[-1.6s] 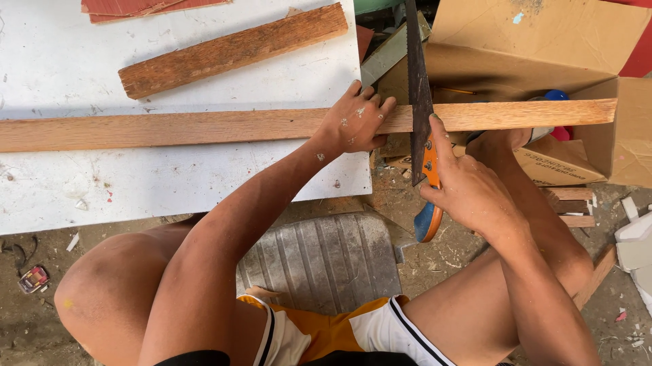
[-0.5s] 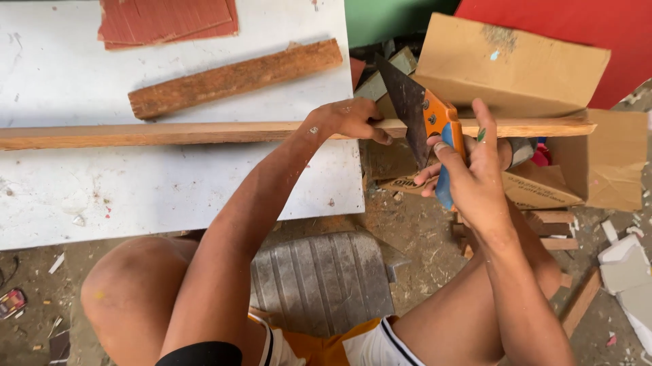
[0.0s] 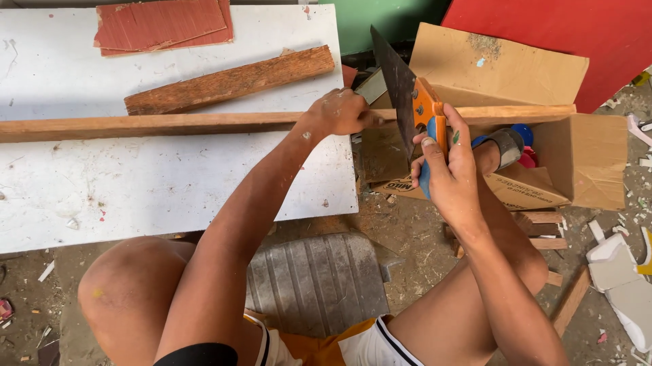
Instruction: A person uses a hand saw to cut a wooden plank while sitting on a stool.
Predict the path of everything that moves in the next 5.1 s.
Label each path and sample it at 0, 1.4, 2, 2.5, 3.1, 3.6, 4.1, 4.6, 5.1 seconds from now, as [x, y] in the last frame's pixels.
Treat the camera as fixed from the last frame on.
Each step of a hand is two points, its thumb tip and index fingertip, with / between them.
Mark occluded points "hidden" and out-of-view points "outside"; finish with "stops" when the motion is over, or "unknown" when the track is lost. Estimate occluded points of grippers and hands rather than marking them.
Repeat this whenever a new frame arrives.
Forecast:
hand saw with orange and blue handle: [410, 107] [446, 146] [449, 134] [471, 145] [469, 146] [440, 123] [409, 106] [445, 131] [431, 119]
right hand: [428, 143]/[447, 109] [518, 216]/[513, 148] [519, 184]/[533, 161] [535, 253]/[550, 189] [577, 226]/[536, 211] [505, 166]/[505, 144] [447, 141]/[455, 129] [509, 165]/[531, 150] [481, 145]/[501, 132]

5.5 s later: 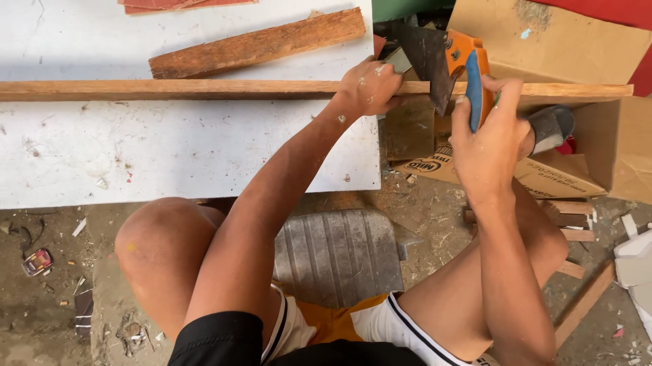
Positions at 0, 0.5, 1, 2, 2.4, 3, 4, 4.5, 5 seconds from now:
hand saw with orange and blue handle: [445, 67] [443, 78] [467, 207] [469, 194] [477, 207] [473, 218] [435, 93] [456, 237] [434, 86]
long light wooden plank: [314, 89] [308, 90] [305, 92] [311, 93] [310, 93] [309, 104] [304, 110] [315, 120] [310, 120]
left hand: [405, 101]/[385, 90] [391, 98]/[384, 92] [397, 101]/[389, 92] [402, 103]/[389, 90] [398, 99]/[384, 97] [412, 118]/[393, 97] [400, 125]/[391, 102] [402, 137]/[394, 113] [402, 137]/[392, 113]
right hand: [467, 99]/[483, 89] [455, 154]/[476, 140] [487, 310]/[527, 327] [494, 295]/[542, 311] [497, 323]/[552, 288] [494, 335]/[545, 299] [438, 163]/[466, 131] [453, 272]/[491, 245] [442, 145]/[470, 112]

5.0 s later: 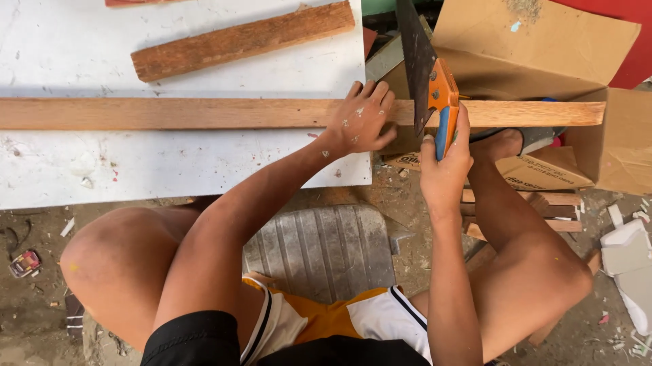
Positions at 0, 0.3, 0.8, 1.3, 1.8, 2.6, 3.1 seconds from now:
hand saw with orange and blue handle: [425, 76] [426, 82] [420, 96] [430, 90] [425, 133] [414, 86] [437, 230]
long light wooden plank: [301, 113] [299, 111] [234, 108] [297, 121] [299, 120] [291, 121] [296, 122]
left hand: [393, 129]/[384, 105] [396, 129]/[388, 102] [398, 125]/[392, 103] [400, 139]/[396, 113] [390, 137]/[380, 116] stops
right hand: [433, 137]/[461, 103] [416, 151]/[447, 127] [409, 165]/[430, 145] [418, 164]/[429, 157] [423, 210]/[429, 217] [420, 155]/[424, 160] [499, 139]/[492, 139]

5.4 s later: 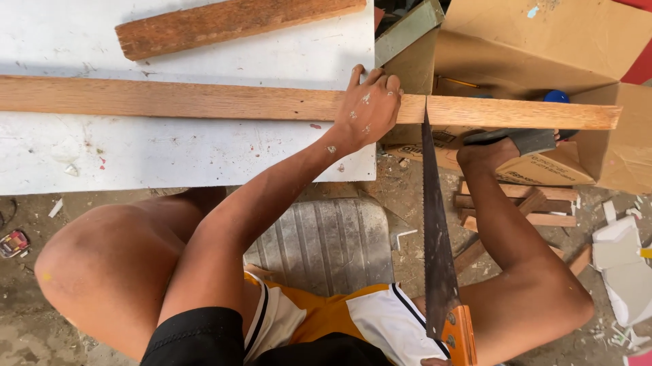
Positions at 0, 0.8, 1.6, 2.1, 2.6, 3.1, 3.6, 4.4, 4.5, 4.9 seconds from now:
hand saw with orange and blue handle: [440, 264] [440, 270] [436, 70] [434, 248] [432, 67] [436, 101] [432, 176] [434, 219] [440, 240] [434, 76]
long light wooden plank: [308, 105] [303, 106] [296, 102] [301, 103] [295, 99] [293, 99] [302, 102] [298, 102] [298, 101] [291, 99]
right hand: [513, 130]/[504, 135] [472, 144]/[463, 161] [443, 117]/[466, 102] [435, 325]/[466, 303] [441, 123]/[464, 73] [434, 177]/[466, 135] [433, 254]/[459, 219] [439, 302]/[466, 266] [451, 326]/[480, 293] [439, 148]/[464, 106]

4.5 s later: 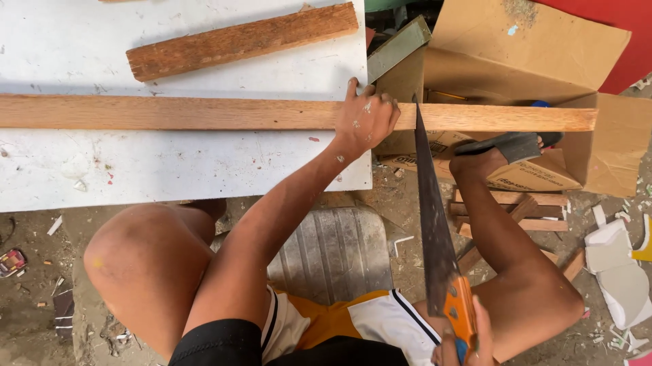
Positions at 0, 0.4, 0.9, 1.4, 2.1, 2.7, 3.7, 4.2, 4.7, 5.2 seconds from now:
hand saw with orange and blue handle: [438, 244] [426, 91] [433, 247] [430, 96] [429, 95] [437, 237] [449, 282] [442, 178] [440, 69] [425, 47]
long light wooden plank: [298, 115] [292, 113] [305, 114] [295, 113] [301, 113] [308, 115] [313, 115] [304, 113] [293, 112] [285, 111]
left hand: [396, 106]/[380, 118] [396, 105]/[385, 110] [395, 103]/[385, 110] [394, 104]/[384, 110] [397, 105]/[382, 113] [398, 105]/[382, 115] [398, 101]/[381, 117] [393, 102]/[382, 110] [394, 105]/[384, 106] [396, 101]/[386, 106]
right hand: [452, 327]/[478, 294] [433, 157]/[454, 117] [432, 320]/[465, 288] [433, 162]/[457, 122] [435, 158]/[454, 114] [453, 327]/[474, 285] outside/[497, 342] [450, 257]/[472, 223] [442, 128]/[465, 83] [433, 95]/[454, 51]

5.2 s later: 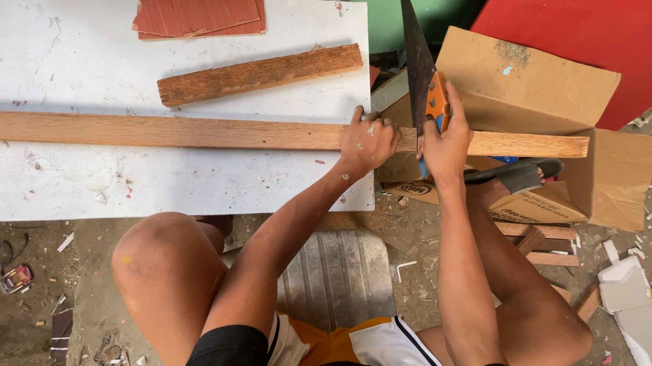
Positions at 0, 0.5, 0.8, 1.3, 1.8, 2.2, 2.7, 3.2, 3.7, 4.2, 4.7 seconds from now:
hand saw with orange and blue handle: [423, 81] [427, 91] [428, 94] [421, 90] [422, 94] [422, 129] [444, 269] [428, 119] [435, 249] [427, 121] [427, 170]
long light wooden plank: [294, 136] [299, 137] [300, 137] [295, 136] [296, 137] [297, 136] [303, 136] [302, 136] [310, 136] [305, 136] [304, 137]
right hand: [431, 123]/[449, 85] [432, 140]/[450, 100] [432, 144]/[454, 103] [430, 137]/[443, 95] [431, 145]/[445, 100] [432, 183]/[453, 139] [466, 356]/[480, 312] [438, 174]/[453, 133] [443, 330]/[463, 285] [430, 178]/[451, 139] [433, 240]/[451, 200]

